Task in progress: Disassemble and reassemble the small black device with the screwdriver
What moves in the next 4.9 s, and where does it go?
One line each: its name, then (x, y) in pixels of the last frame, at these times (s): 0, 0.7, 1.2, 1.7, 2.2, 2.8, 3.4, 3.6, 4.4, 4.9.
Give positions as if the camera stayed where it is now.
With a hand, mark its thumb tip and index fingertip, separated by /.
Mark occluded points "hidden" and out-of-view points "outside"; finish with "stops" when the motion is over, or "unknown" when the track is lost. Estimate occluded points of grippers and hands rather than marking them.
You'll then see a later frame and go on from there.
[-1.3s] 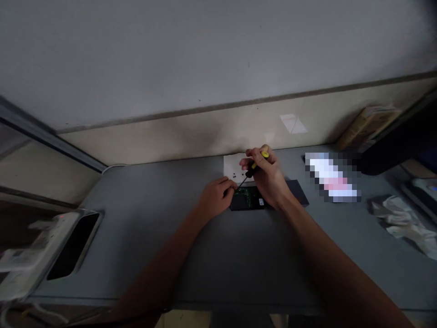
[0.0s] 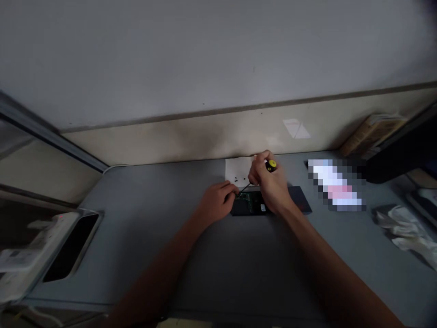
black and yellow screwdriver: (259, 177) (251, 174) (277, 170) (278, 172) (267, 177) (275, 177) (275, 175) (281, 177) (276, 171) (278, 169)
left hand: (230, 191)/(238, 194) (230, 192)/(240, 194) (234, 193)/(239, 194) (254, 212)/(257, 197) (256, 212)/(257, 201) (255, 211)/(256, 203) (254, 210)/(255, 203) (254, 211)/(256, 204) (254, 213)/(257, 199) (254, 212)/(259, 204)
right hand: (261, 150)/(260, 165) (262, 151)/(258, 161) (299, 138)/(278, 163) (286, 140)/(280, 168) (270, 154)/(270, 165) (277, 151)/(279, 166) (286, 146)/(275, 156) (280, 151)/(282, 166) (292, 142)/(264, 159) (291, 141)/(269, 157)

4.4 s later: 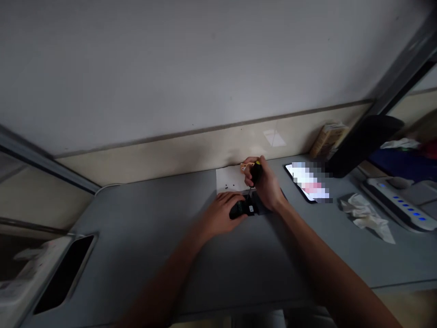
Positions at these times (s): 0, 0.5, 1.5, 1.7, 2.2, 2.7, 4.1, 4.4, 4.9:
black and yellow screwdriver: (255, 174) (257, 172) (261, 172) (258, 173) (258, 178) (275, 172) (275, 194) (278, 193) (271, 195)
left hand: (244, 213)/(246, 201) (244, 212)/(247, 205) (246, 212)/(247, 205) (246, 212)/(247, 205) (245, 213)/(248, 205) (241, 221)/(242, 199) (233, 220)/(236, 198) (234, 221)/(238, 199) (245, 221)/(250, 207)
right hand: (262, 151)/(246, 166) (263, 150)/(249, 163) (266, 150)/(260, 168) (264, 151)/(255, 164) (252, 159)/(254, 172) (259, 176)/(263, 174) (278, 211)/(257, 194) (279, 212)/(260, 193) (270, 215)/(253, 198)

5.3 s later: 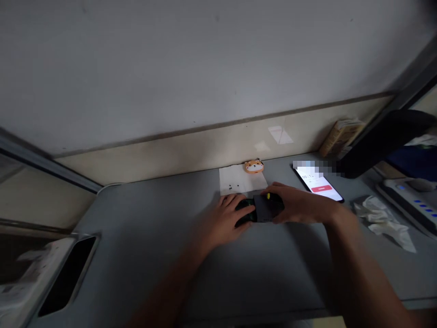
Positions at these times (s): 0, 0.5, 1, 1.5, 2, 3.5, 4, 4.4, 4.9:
black and yellow screwdriver: (273, 200) (268, 202) (252, 201) (284, 174) (263, 175) (263, 181) (263, 182) (269, 177) (252, 178)
small black device with circuit board: (245, 211) (244, 210) (243, 210) (252, 209) (249, 204) (245, 202) stops
dark grey device cover: (267, 208) (263, 210) (247, 209) (254, 206) (250, 203) (245, 197) stops
left hand: (250, 222)/(255, 210) (241, 224)/(241, 204) (243, 231)/(247, 192) (245, 223)/(243, 201) (238, 206)/(239, 205) (229, 202)/(237, 196) (229, 204)/(236, 200) (228, 203)/(235, 205) (226, 202)/(235, 205)
right hand: (276, 221)/(261, 204) (275, 224)/(260, 205) (253, 223)/(239, 203) (298, 148)/(280, 165) (269, 157)/(264, 174) (270, 162)/(265, 175) (270, 163)/(266, 175) (277, 158)/(272, 171) (257, 163)/(253, 176)

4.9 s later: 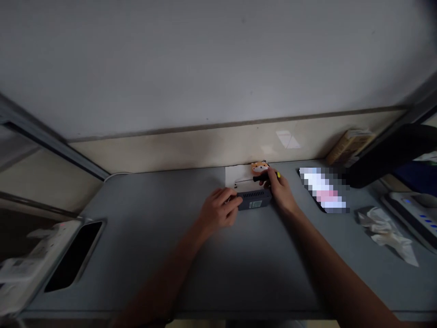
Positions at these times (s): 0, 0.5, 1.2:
black and yellow screwdriver: (259, 179) (274, 174) (286, 181)
left hand: (232, 200)/(241, 203) (240, 199)/(245, 198) (247, 201)/(256, 198)
right hand: (267, 164)/(260, 177) (286, 159)/(277, 172) (292, 163)/(291, 173)

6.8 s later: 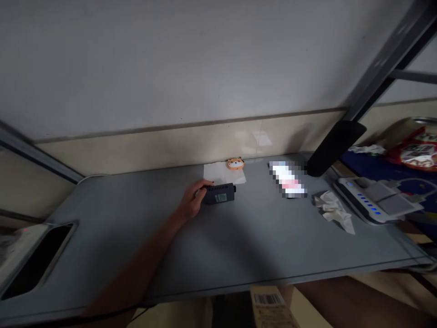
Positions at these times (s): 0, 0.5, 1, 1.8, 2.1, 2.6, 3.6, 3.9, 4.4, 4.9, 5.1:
black and yellow screwdriver: hidden (345, 183) (294, 170) (258, 161) (236, 168) (234, 171) (259, 167) (258, 168) (258, 168) (247, 171) (243, 173)
small black device with circuit board: (219, 194) (220, 194) (219, 194) (223, 196) (224, 197) (224, 197) (230, 206) (229, 205) (230, 199) (227, 192) (225, 191)
dark grey device cover: (219, 190) (220, 189) (220, 189) (224, 192) (225, 193) (225, 193) (230, 209) (229, 209) (231, 204) (227, 192) (225, 191)
tan drink carton: hidden (295, 168) (297, 153) (298, 141) stops
left hand: (206, 187)/(213, 190) (206, 187)/(213, 189) (206, 187)/(213, 190) (209, 191)/(217, 193) (204, 186)/(213, 188) (199, 190)/(213, 182) (223, 196)/(226, 196) (223, 209)/(226, 190) (222, 208)/(224, 191) (211, 183)/(216, 194) (207, 184)/(216, 186)

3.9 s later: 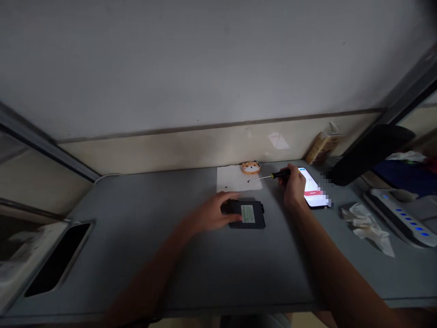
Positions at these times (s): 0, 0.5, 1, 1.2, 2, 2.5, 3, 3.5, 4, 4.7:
black and yellow screwdriver: (277, 175) (277, 175) (266, 178) (262, 180) (261, 182) (250, 180) (269, 176) (275, 180) stops
small black device with circuit board: (246, 214) (247, 208) (245, 200) (244, 200) (244, 200) (244, 201) (243, 200) (238, 200) stops
dark grey device cover: (247, 219) (249, 214) (245, 200) (244, 200) (244, 200) (244, 201) (244, 200) (240, 200) stops
left hand: (240, 218)/(242, 198) (239, 217)/(241, 198) (227, 189)/(232, 201) (224, 192)/(233, 193) (218, 196)/(232, 197) (213, 195)/(226, 194) (233, 202)/(242, 199) (234, 204)/(243, 195) (236, 202)/(246, 192) (237, 203)/(247, 191)
right hand: (287, 164)/(284, 171) (287, 162)/(283, 170) (275, 166)/(272, 173) (270, 168)/(266, 175) (268, 169)/(266, 177) (255, 167)/(253, 177) (278, 164)/(275, 172) (282, 168)/(281, 172) stops

